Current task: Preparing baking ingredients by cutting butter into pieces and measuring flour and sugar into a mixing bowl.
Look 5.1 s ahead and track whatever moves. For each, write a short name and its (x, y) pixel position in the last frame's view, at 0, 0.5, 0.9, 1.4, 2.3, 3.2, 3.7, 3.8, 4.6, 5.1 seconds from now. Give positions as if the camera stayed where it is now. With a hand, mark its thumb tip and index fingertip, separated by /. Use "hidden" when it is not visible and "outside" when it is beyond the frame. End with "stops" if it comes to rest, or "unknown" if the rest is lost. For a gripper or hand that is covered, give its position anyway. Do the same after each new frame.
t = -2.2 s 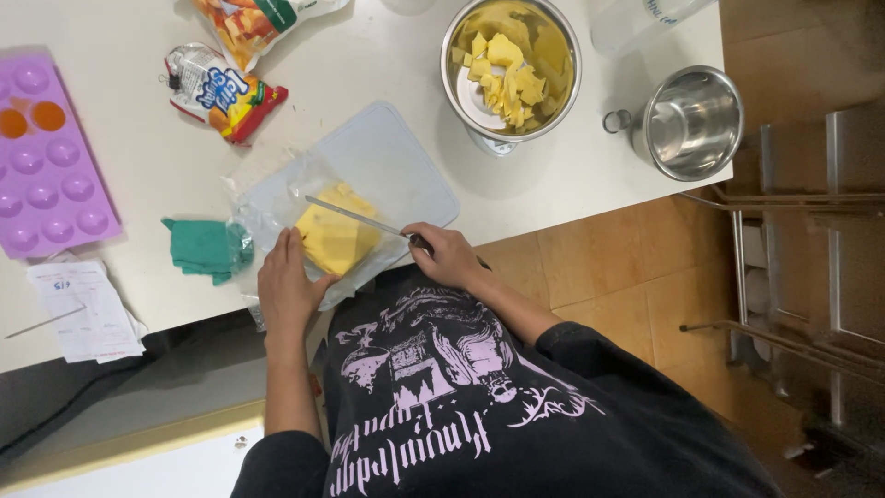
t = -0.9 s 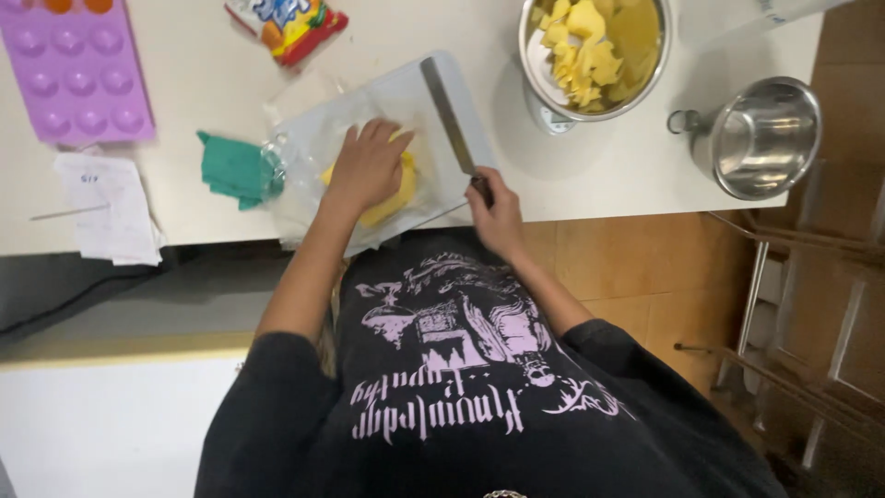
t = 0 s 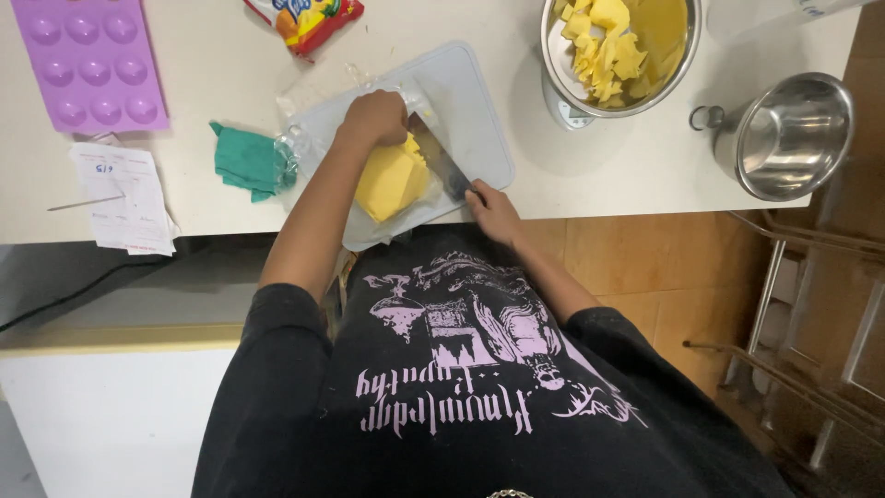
knife with wooden handle: (448, 169) (446, 182) (444, 185) (456, 172) (506, 128) (513, 114) stops
butter block in clear plastic wrap: (391, 180) (388, 186) (382, 186) (382, 187) (371, 170) (375, 156) (377, 149) (376, 143) (388, 163) (392, 173)
pale blue cutting board: (412, 141) (412, 141) (412, 141) (412, 141) (387, 145) (380, 141) stops
left hand: (396, 135)/(398, 130) (410, 163)/(409, 143) (414, 175)/(409, 136) (425, 151)/(420, 127) (286, 195)/(257, 201) (404, 211)/(406, 168) (369, 183)/(373, 153) (384, 186)/(386, 157) (388, 178)/(386, 172) (382, 175)/(366, 153)
right hand: (469, 195)/(464, 195) (461, 196)/(460, 208) (457, 196)/(449, 200) (464, 189)/(457, 200) (506, 167)/(511, 139) (435, 141)/(436, 147) (386, 177)/(382, 170) (399, 159)/(394, 151) (382, 121)/(380, 125) (409, 175)/(400, 175)

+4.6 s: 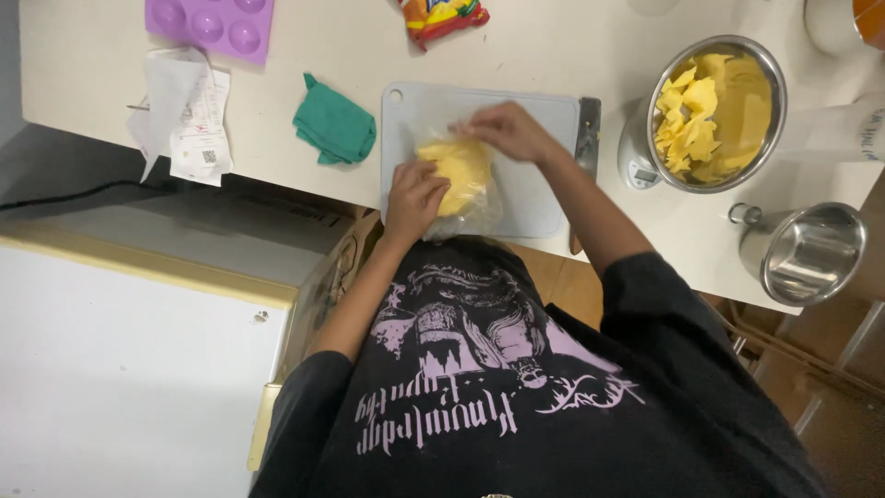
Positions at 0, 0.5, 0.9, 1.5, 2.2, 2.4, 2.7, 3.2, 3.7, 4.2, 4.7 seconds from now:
left hand: (447, 187)/(447, 181) (438, 182)/(432, 157) (435, 216)/(452, 193) (450, 223)/(460, 187) (452, 209)/(455, 164) (453, 205)/(457, 160) (453, 205)/(460, 157) (451, 206)/(455, 160) (455, 207)/(455, 160) (421, 223)/(454, 173) (444, 174)/(445, 170)
right hand: (467, 136)/(462, 138) (471, 192)/(462, 188) (481, 233)/(473, 197) (480, 232)/(484, 239) (498, 237)/(518, 261) (512, 256)/(527, 263) (507, 247)/(489, 232) (472, 230)/(473, 225) (462, 236)/(454, 230) (473, 166)/(474, 171) (465, 183)/(479, 152)

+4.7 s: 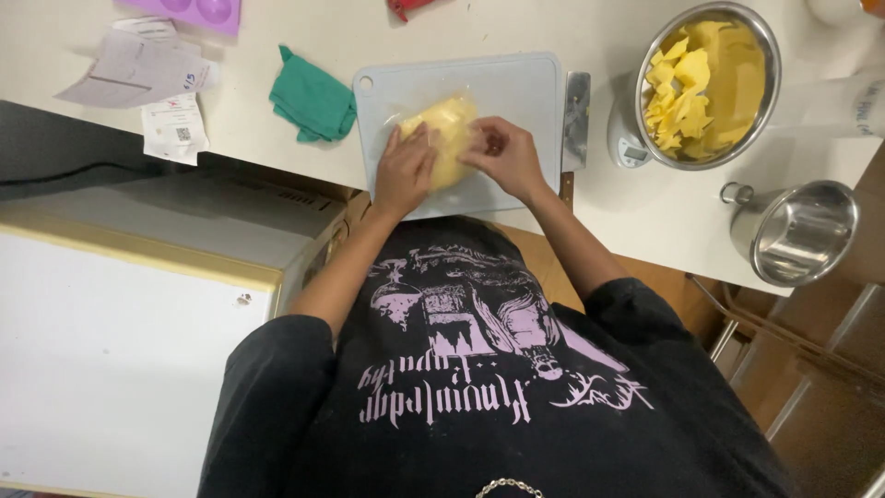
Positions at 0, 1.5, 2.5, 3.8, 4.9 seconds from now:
butter block in clear plastic wrap: (442, 138) (433, 149) (415, 171) (293, 6) (306, 12)
green cloth: (312, 98) (312, 98) (312, 98) (312, 98) (342, 166)
left hand: (436, 153)/(437, 149) (422, 128)/(409, 136) (402, 162)/(404, 169) outside (323, 150)/(337, 161)
right hand: (457, 160)/(471, 128) (417, 141)/(448, 133) (415, 232)/(414, 188) (475, 235)/(461, 185) (349, 173)/(356, 167)

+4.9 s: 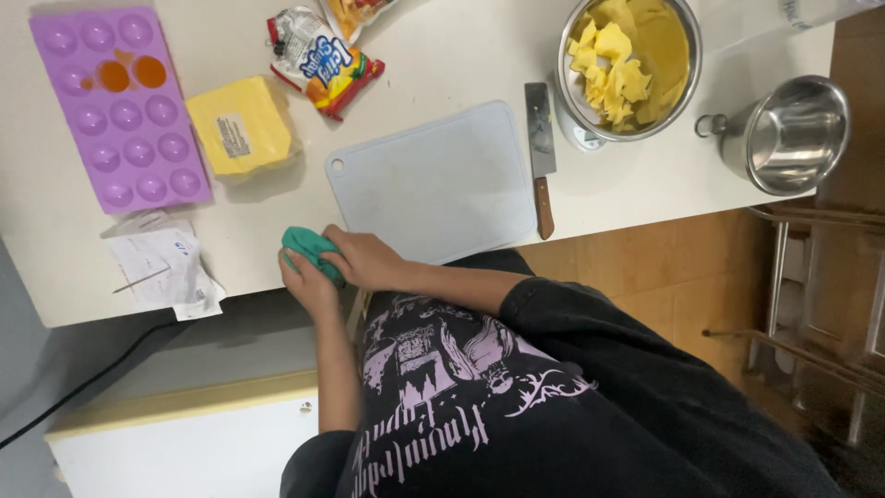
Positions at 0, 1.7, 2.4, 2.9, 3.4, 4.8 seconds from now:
green cloth: (312, 253) (299, 223) (269, 240) stops
white and green flour bag: (357, 11) outside outside outside outside (483, 119)
left hand: (292, 247)/(309, 248) (314, 228)/(269, 205) (319, 222)/(303, 205) (327, 221)/(323, 209) (377, 140)/(380, 121) (406, 146)/(418, 108)
right hand: (323, 255)/(328, 244) outside outside outside outside unknown

